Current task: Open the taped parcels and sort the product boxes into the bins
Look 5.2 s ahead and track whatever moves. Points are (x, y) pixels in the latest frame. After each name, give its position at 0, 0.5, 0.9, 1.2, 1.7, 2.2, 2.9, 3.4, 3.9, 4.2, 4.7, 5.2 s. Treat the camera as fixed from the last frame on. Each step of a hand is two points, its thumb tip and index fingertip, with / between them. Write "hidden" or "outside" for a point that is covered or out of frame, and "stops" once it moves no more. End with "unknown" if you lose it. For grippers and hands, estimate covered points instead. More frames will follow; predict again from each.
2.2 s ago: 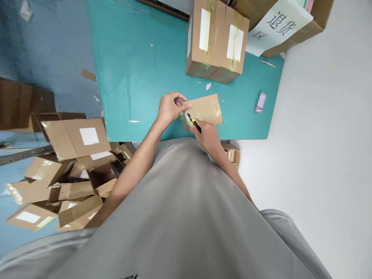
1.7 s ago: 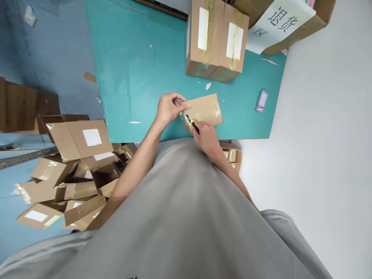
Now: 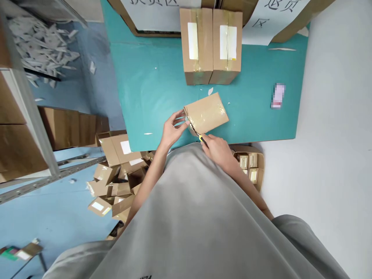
small taped cardboard parcel: (206, 114) (199, 116) (198, 115) (200, 113) (198, 113) (199, 114) (181, 119) (191, 120) (204, 120) stops
black and yellow utility knife: (201, 139) (215, 133) (222, 126) (224, 125) (221, 120) (221, 130) (215, 122) (222, 123) (231, 118) (199, 124) (195, 124) (213, 121)
left hand: (191, 122)/(184, 111) (184, 120)/(180, 108) (187, 112)/(182, 100) (217, 121)/(219, 114) (217, 122)/(219, 113) (213, 121)/(217, 115) (172, 130)/(177, 120) (174, 126)/(172, 120) (186, 127)/(185, 117) (188, 127)/(188, 118) stops
right hand: (203, 143)/(200, 137) (217, 136)/(212, 126) (222, 127)/(219, 121) (223, 126)/(220, 118) (220, 121)/(221, 114) (221, 132)/(224, 126) (213, 116)/(209, 117) (218, 117)/(217, 122) (228, 119)/(228, 114) (200, 125)/(196, 121) (199, 123)/(194, 122) (196, 122)/(194, 123)

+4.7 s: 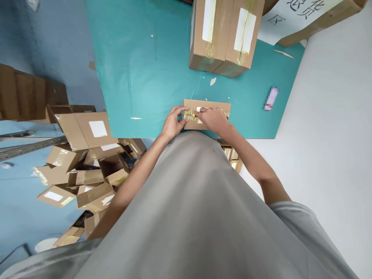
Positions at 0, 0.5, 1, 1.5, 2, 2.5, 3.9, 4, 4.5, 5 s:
small taped cardboard parcel: (206, 115) (206, 115) (205, 115) (192, 115) (195, 109) (207, 113) (207, 113) (208, 113) (208, 113) (206, 110)
black and yellow utility knife: (198, 116) (217, 117) (246, 121) (233, 121) (225, 122) (234, 118) (196, 130) (195, 132) (195, 132) (205, 127)
left hand: (188, 120)/(189, 110) (187, 118)/(188, 109) (186, 118)/(185, 109) (168, 114)/(162, 107) (167, 114)/(166, 106) (187, 103)/(185, 99) (193, 104)/(191, 100) (193, 105)/(191, 100) (191, 104)/(189, 99) (191, 100)/(185, 96)
right hand: (203, 116)/(195, 114) (200, 115)/(196, 116) (239, 120)/(233, 120) (228, 116)/(226, 120) (216, 117)/(218, 120) (225, 113)/(227, 117) (196, 135)/(197, 132) (196, 137)/(197, 133) (199, 137)/(196, 134) unknown

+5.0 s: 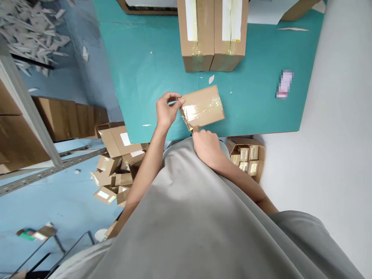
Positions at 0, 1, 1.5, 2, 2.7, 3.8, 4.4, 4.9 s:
small taped cardboard parcel: (202, 107) (199, 106) (199, 106) (199, 105) (188, 111) (202, 110) stops
black and yellow utility knife: (201, 124) (223, 111) (222, 111) (222, 109) (233, 110) (223, 108) (190, 112) (206, 110)
left hand: (185, 100)/(179, 97) (217, 101)/(217, 90) (217, 100)/(219, 90) (219, 100)/(220, 90) (198, 108)/(198, 95) (187, 114)/(183, 104) stops

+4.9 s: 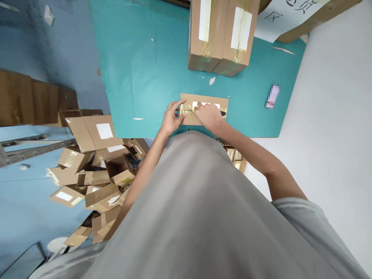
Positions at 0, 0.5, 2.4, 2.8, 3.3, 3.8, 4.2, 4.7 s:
small taped cardboard parcel: (203, 111) (206, 111) (209, 110) (196, 115) (192, 107) (193, 107) (194, 108) (191, 105)
black and yellow utility knife: (209, 112) (255, 117) (236, 119) stops
left hand: (188, 114)/(185, 101) (188, 113)/(182, 102) (187, 118)/(177, 108) (178, 127)/(174, 108) (183, 131)/(179, 109) (184, 122)/(178, 106) (189, 114)/(194, 111) (175, 108)/(180, 103)
right hand: (200, 111)/(197, 112) (243, 119)/(239, 117) (232, 108)/(227, 109) (214, 112)/(213, 107) (209, 101)/(209, 85) (212, 82)/(214, 82) (211, 81)/(214, 76) (200, 108)/(197, 106)

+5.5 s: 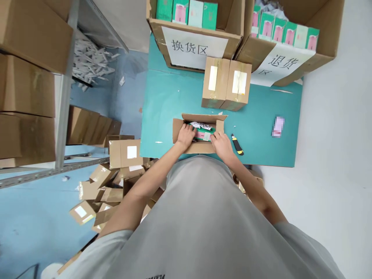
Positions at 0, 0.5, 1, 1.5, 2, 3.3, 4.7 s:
green and pink product box: (202, 135) (206, 135) (211, 135) (216, 112) outside hidden hidden
left hand: (192, 132)/(196, 132) (193, 133)/(199, 129) (190, 137)/(198, 128) (196, 126)/(196, 108) (194, 24)/(173, 6) (197, 29)/(188, 14) (222, 72)/(193, 40)
right hand: (214, 140)/(211, 139) (221, 139)/(219, 138) (218, 135)/(218, 131) (225, 107)/(224, 101) (275, 20)/(273, 24) (223, 43)/(207, 62) (235, 65)/(255, 43)

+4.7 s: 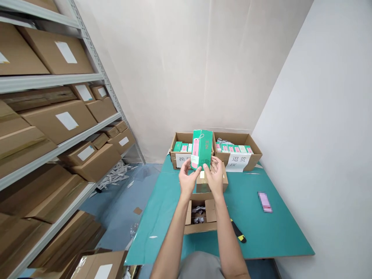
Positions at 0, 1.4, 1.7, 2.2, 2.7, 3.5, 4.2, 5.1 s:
left hand: (201, 166)/(192, 159) (200, 165)/(195, 156) (198, 165)/(195, 159) (201, 166)/(191, 156) (199, 166)/(198, 162) (201, 167)/(197, 163) (200, 168)/(197, 164) (211, 172)/(206, 165)

